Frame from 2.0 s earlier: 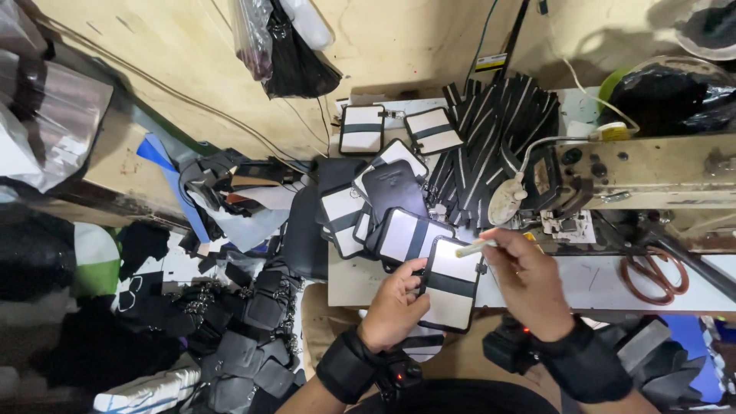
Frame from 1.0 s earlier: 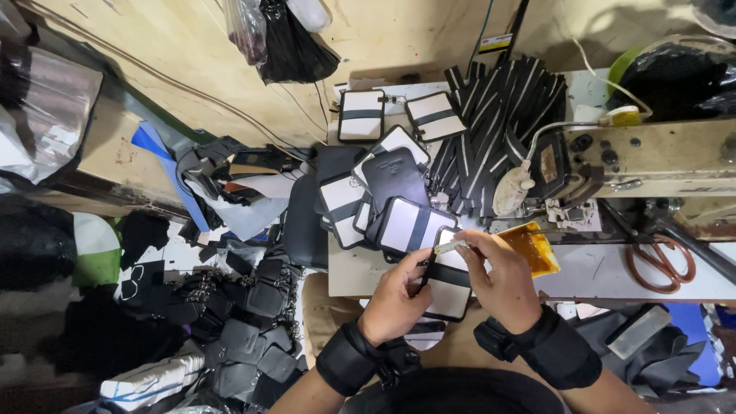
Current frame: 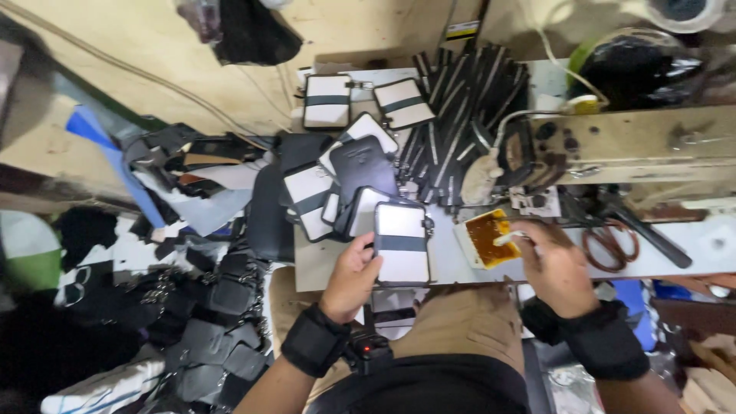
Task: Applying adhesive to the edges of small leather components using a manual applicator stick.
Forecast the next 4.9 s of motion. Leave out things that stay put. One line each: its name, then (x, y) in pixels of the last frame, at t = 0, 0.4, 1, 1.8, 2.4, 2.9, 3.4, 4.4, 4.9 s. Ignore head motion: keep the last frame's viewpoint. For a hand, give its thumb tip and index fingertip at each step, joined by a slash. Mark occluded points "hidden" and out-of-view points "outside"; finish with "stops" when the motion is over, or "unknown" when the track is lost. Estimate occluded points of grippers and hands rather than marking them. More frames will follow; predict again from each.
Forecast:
white glue applicator stick: (507, 238) (501, 244) (517, 261) (402, 248) (400, 259) (398, 271) (398, 275) (393, 277) (423, 270)
left hand: (383, 259)/(381, 233) (379, 261)/(379, 235) (380, 261)/(378, 233) (388, 263)/(389, 231) (378, 249)/(386, 230) (380, 243)/(390, 226) (380, 244)/(391, 231) (394, 271)/(388, 243) (391, 266)/(392, 240)
right hand: (513, 236)/(509, 227) (510, 243)/(502, 229) (526, 263)/(514, 241) (417, 246)/(409, 240) (413, 257)/(401, 249) (408, 269)/(393, 264) (409, 272)/(393, 268) (422, 288)/(387, 281) (420, 282)/(389, 278)

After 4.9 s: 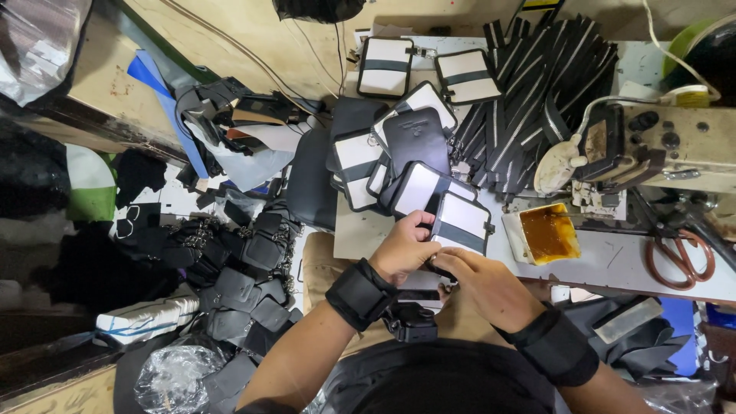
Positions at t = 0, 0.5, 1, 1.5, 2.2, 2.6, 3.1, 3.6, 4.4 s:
white glue applicator stick: (468, 256) (508, 253) (553, 249) (572, 254) (559, 266) (554, 268) (546, 272) (614, 258) (563, 229)
black-edged white card holder with band: (460, 235) (457, 226) (463, 186) (511, 94) (553, 70) (550, 88) (548, 88) (579, 79) (579, 79)
black-edged white card holder with band: (432, 192) (432, 192) (432, 192) (432, 192) (432, 192) (432, 192) (432, 192) (432, 192) (464, 206)
left hand: (433, 249)/(436, 221) (434, 240)/(435, 215) (435, 206)/(426, 170) (481, 116)/(475, 77) (529, 78)/(519, 56) (524, 96)/(525, 85) (523, 92)/(517, 78) (504, 85)/(486, 117) (431, 200)/(418, 191)
right hand: (464, 269)/(431, 260) (486, 276)/(447, 263) (574, 261)/(560, 239) (589, 262)/(572, 245) (568, 284)/(557, 262) (564, 289)/(555, 261) (552, 287)/(548, 266) (633, 264)/(625, 247) (565, 228)/(564, 220)

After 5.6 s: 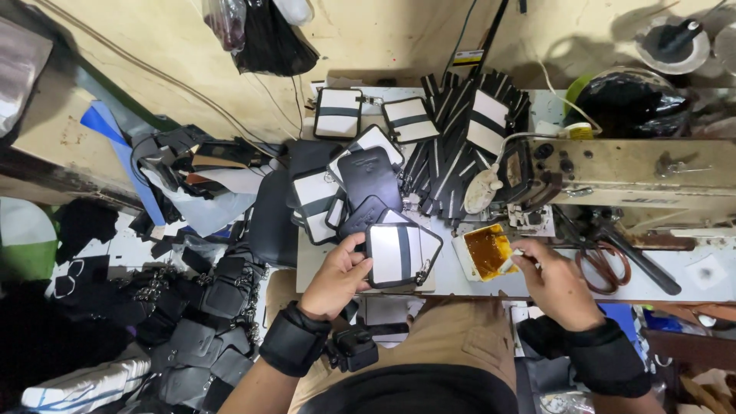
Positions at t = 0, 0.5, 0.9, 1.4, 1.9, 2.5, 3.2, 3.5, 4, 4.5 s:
white glue applicator stick: (513, 258) (501, 246) (422, 245) (404, 236) (403, 234) (399, 257) (396, 275) (394, 272) (396, 254) (480, 242)
black-edged white card holder with band: (397, 253) (400, 253) (410, 265) (409, 263) (409, 260) (409, 253) (401, 253) (403, 247) (407, 245) (406, 256)
left hand: (371, 259)/(377, 236) (376, 262)/(374, 236) (390, 271)/(398, 241) (393, 275)/(396, 241) (390, 272)/(395, 239) (380, 266)/(390, 232) (379, 260)/(395, 232) (380, 261)/(398, 239) (402, 278)/(403, 246) (380, 249)/(380, 237)
right hand: (518, 261)/(516, 244) (515, 254)/(511, 235) (430, 252)/(426, 238) (416, 236)/(408, 230) (413, 235)/(404, 230) (407, 260)/(397, 251) (406, 275)/(394, 272) (406, 272)/(392, 268) (403, 258)/(396, 251) (488, 240)/(487, 231)

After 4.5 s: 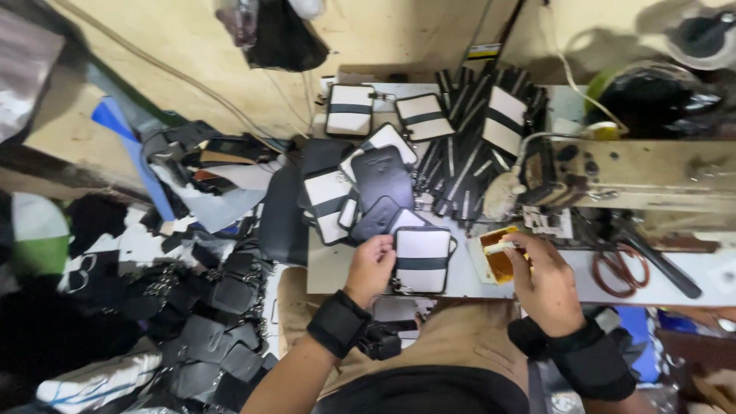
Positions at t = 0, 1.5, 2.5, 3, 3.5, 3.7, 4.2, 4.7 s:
white glue applicator stick: (499, 247) (465, 245) (419, 225) (417, 237) (411, 249) (411, 252) (443, 264) (437, 260)
black-edged white card holder with band: (421, 260) (423, 245) (425, 256) (427, 251) (428, 249) (425, 247) (414, 242) (412, 244)
left hand: (393, 251)/(393, 238) (399, 251)/(399, 235) (405, 262)/(407, 234) (405, 259)/(407, 228) (407, 258)/(408, 227) (404, 255)/(401, 228) (386, 247)/(379, 222) (376, 246)/(380, 231)
right hand: (507, 245)/(506, 236) (482, 256)/(474, 237) (429, 228)/(418, 223) (424, 239)/(414, 236) (424, 253)/(407, 247) (425, 253)/(411, 248) (454, 264)/(449, 257) (447, 259)/(444, 249)

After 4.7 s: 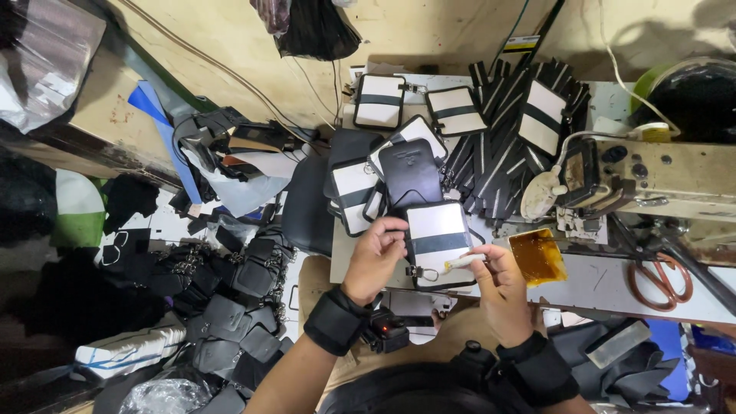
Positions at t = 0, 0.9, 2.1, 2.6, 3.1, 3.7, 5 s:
white glue applicator stick: (465, 261) (473, 257) (530, 260) (545, 274) (473, 251) (454, 245) (451, 262)
black-edged white card holder with band: (439, 243) (444, 242) (448, 235) (448, 238) (455, 239) (458, 242) (461, 240)
left hand: (402, 242)/(406, 227) (409, 254)/(410, 254) (424, 250)/(428, 240) (421, 253)/(427, 243) (426, 258)/(434, 246) stops
right hand: (475, 260)/(472, 250) (484, 258)/(481, 250) (529, 258)/(528, 254) (546, 273)/(541, 265) (484, 261)/(480, 240) (463, 253)/(460, 240) (462, 273)/(453, 256)

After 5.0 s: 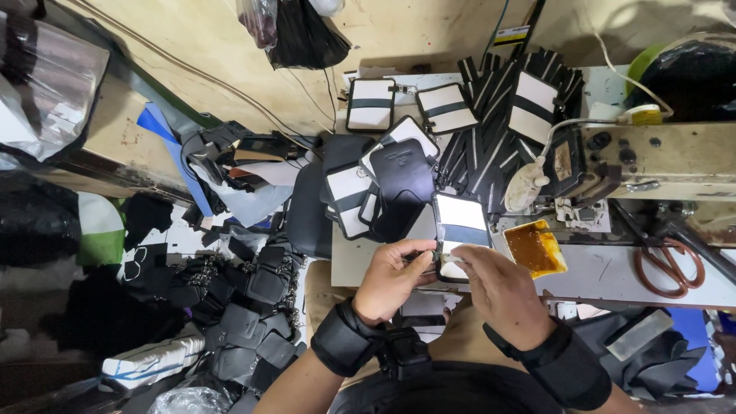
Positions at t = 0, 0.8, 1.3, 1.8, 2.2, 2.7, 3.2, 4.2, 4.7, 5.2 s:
white glue applicator stick: (452, 259) (449, 253) (503, 247) (536, 252) (546, 257) (509, 267) (459, 261) (456, 269) (453, 271) (449, 273)
right hand: (464, 268)/(454, 252) (477, 267)/(452, 253) (529, 264)/(509, 258) (550, 262)/(545, 234) (559, 258)/(555, 236) (522, 276)/(517, 254) (469, 266)/(462, 254) (475, 276)/(458, 263) (486, 278)/(457, 268) (482, 283)/(450, 273)

